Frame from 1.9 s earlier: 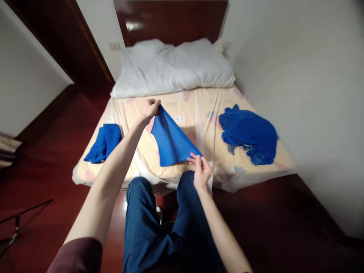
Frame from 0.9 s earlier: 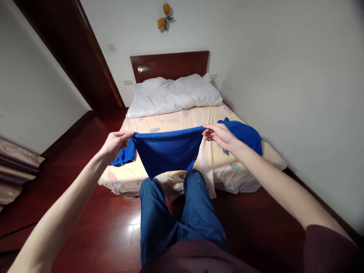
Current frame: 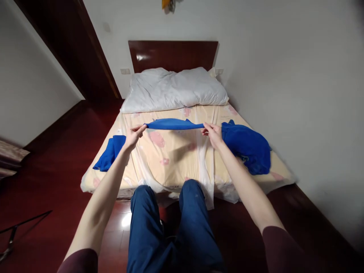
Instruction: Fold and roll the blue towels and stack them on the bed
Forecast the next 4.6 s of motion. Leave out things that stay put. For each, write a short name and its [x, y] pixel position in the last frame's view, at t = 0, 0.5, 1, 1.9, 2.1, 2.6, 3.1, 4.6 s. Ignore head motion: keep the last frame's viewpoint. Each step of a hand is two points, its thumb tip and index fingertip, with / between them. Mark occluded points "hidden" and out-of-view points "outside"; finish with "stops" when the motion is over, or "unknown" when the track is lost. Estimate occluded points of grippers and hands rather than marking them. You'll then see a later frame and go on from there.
blue towel: [172, 124] [176, 152] [176, 155] [176, 156] stops
left hand: [146, 126]/[146, 130] [158, 168]/[156, 172] [159, 173]/[156, 175] [158, 175]/[156, 178] [159, 172]/[156, 175] [162, 140]/[160, 143] [157, 139]/[157, 142] [158, 172]/[156, 173]
right hand: [203, 123]/[203, 129] [193, 167]/[194, 170] [195, 168]/[197, 172] [197, 168]/[198, 171] [195, 169]/[197, 172] [195, 170]/[198, 174] [196, 169]/[198, 173] [194, 169]/[195, 173]

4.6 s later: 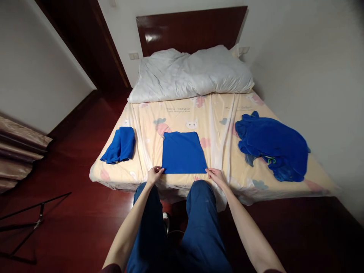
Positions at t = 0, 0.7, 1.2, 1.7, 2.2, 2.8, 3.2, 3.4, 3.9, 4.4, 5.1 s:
left hand: [164, 168]/[162, 169] [162, 170]/[162, 165] [169, 169]/[169, 159] [169, 169]/[169, 159] [169, 169]/[169, 159] [175, 158]/[174, 150] [179, 137]/[175, 131] [179, 143]/[176, 137] [172, 167]/[171, 158] [165, 173]/[171, 167] [162, 168]/[167, 164]
right hand: [205, 169]/[206, 172] [203, 168]/[207, 174] [194, 132]/[196, 134] [196, 129]/[197, 128] [188, 135]/[190, 130] [199, 160]/[198, 150] [199, 160]/[199, 150] [199, 160]/[199, 151] [197, 167]/[194, 158] [207, 173]/[201, 166] [207, 172]/[199, 166]

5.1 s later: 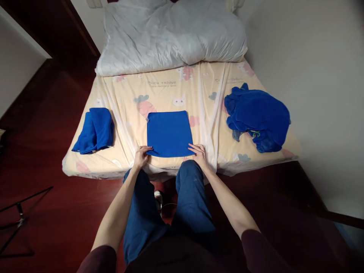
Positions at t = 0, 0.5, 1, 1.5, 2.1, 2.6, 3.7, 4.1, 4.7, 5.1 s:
left hand: [147, 154]/[153, 149] [144, 156]/[150, 151] [146, 152]/[149, 150] [146, 148]/[147, 151] [147, 151]/[146, 152] [147, 150]/[146, 151] [154, 158]/[157, 146] [150, 156]/[155, 145] [146, 150]/[149, 145] [146, 150]/[148, 147]

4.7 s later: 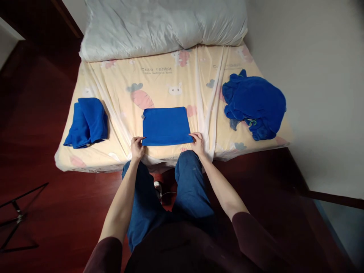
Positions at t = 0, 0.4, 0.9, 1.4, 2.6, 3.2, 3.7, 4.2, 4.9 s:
blue towel: [167, 127] [166, 127] [166, 126] [167, 128] [167, 129] [168, 131] [169, 133] [170, 137] [170, 136]
left hand: [143, 143]/[145, 138] [143, 142]/[145, 139] [144, 139]/[144, 141] [143, 138]/[142, 144] [151, 148]/[153, 136] [143, 146]/[147, 140] [146, 142]/[145, 140] [144, 141]/[142, 142] [151, 150]/[155, 138]
right hand: [192, 139]/[188, 135] [192, 139]/[188, 136] [191, 138]/[189, 136] [192, 133]/[192, 139] [189, 143]/[185, 135] [195, 142]/[189, 138] [194, 138]/[197, 143] [193, 137]/[197, 144] [192, 144]/[187, 135]

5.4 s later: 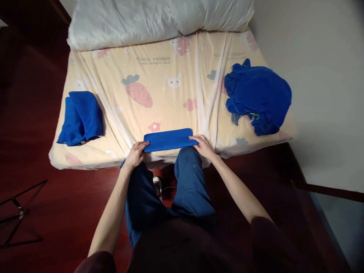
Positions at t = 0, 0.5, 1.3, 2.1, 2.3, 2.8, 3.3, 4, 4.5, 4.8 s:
blue towel: [169, 140] [168, 139] [170, 135] [168, 135] [167, 134] [169, 133] [173, 131] [144, 125] [111, 116] [110, 119]
left hand: [143, 155]/[151, 144] [145, 144]/[143, 139] [158, 141]/[156, 131] [150, 149]/[141, 137] [148, 151]/[145, 139] [157, 144]/[157, 136] [157, 138]/[157, 134] [140, 144]/[137, 143] [106, 135]/[103, 135] [105, 137]/[102, 137]
right hand: [195, 145]/[189, 140] [192, 135]/[194, 137] [183, 133]/[180, 124] [192, 141]/[194, 128] [202, 139]/[202, 136] [186, 132]/[186, 135] [181, 125]/[184, 126] [117, 125]/[122, 114] [66, 112]/[71, 102] [69, 116]/[74, 108]

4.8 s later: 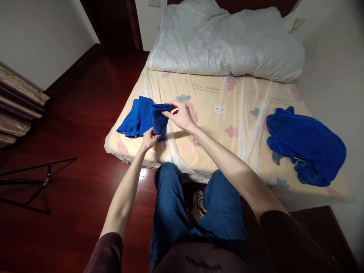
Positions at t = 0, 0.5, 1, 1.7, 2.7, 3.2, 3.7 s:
blue towel: [160, 121] [161, 122] [160, 113] stops
blue towel: [311, 142] [311, 142] [311, 142] [311, 142] [317, 136] [326, 128] outside
left hand: [160, 135]/[157, 133] [160, 136]/[159, 135] [169, 187]/[167, 172] [178, 200]/[178, 186] unknown
right hand: [161, 111]/[162, 106] [161, 113]/[162, 109] [204, 145]/[211, 132] [226, 194]/[232, 182] [311, 154]/[315, 148] outside outside

